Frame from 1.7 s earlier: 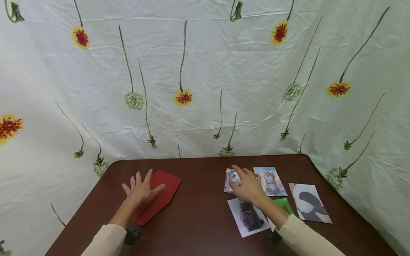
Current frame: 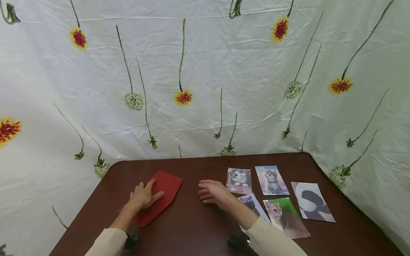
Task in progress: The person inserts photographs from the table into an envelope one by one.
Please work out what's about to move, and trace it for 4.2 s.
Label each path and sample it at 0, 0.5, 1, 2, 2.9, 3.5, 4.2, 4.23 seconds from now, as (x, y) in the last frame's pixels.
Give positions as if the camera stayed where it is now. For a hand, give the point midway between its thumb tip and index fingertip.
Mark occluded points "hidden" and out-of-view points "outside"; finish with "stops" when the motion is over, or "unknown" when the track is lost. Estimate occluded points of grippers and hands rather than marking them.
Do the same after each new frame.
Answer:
red envelope: (155, 198) (155, 199) (154, 199) (159, 196) (178, 195) (190, 196) hidden hidden
left hand: (150, 185) (150, 187) (149, 187) (156, 183) (175, 182) (187, 183) unknown
right hand: (192, 184) (190, 185) (192, 184) (214, 179) (239, 171) (265, 170) (296, 168) (297, 168)

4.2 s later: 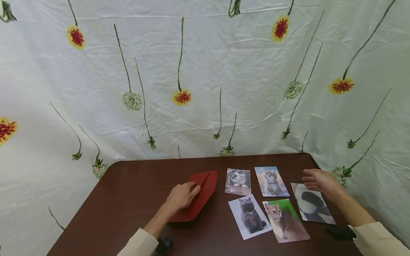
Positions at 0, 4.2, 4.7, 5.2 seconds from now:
photo of black and white shape: (313, 203) hidden hidden (293, 186)

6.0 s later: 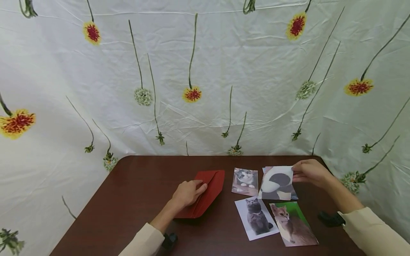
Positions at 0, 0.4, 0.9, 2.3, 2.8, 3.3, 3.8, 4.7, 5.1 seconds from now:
photo of black and white shape: (277, 183) (267, 182) (256, 179) (228, 187) (223, 190) (218, 190) (213, 190) (209, 191) (208, 192)
right hand: (282, 170) (273, 169) (262, 165) (233, 172) (228, 176) (223, 175) (218, 172) (213, 174) (212, 176)

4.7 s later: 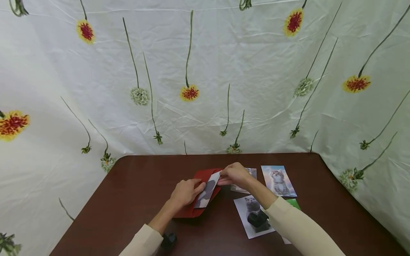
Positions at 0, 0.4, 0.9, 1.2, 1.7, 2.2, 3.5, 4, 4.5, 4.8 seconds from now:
right hand: (211, 174) (210, 176) (207, 177) (206, 178) (203, 179) (202, 179) (219, 170) (232, 170) (248, 172) (259, 173)

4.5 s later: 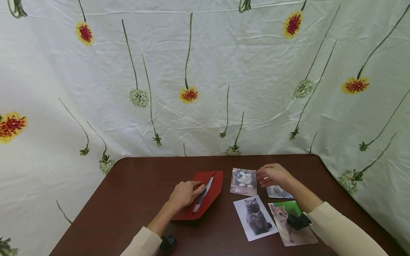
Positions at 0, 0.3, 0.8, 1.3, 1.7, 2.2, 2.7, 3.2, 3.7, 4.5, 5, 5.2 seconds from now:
orange kitten photo with green background: (292, 223) (292, 223) (292, 223) (292, 223) (292, 223) (292, 223) (292, 223) (292, 223) (292, 221) (291, 219) (291, 216) (290, 214)
right hand: (248, 174) (258, 175) (272, 182) (282, 187) (286, 192) (286, 197) (286, 199) (287, 201) (286, 198) (284, 197) (283, 193) (283, 192)

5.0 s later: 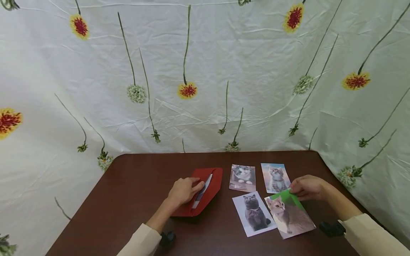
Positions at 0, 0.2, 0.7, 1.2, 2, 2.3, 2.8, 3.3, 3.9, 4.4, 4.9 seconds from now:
orange kitten photo with green background: (290, 213) (289, 211) (290, 204) (285, 198) (267, 189) (260, 187) (247, 182) (237, 182) (226, 182) (220, 185) (215, 186)
right hand: (282, 190) (282, 189) (284, 184) (281, 179) (266, 174) (259, 171) (248, 168) (239, 167) (230, 167) (224, 169) (219, 170)

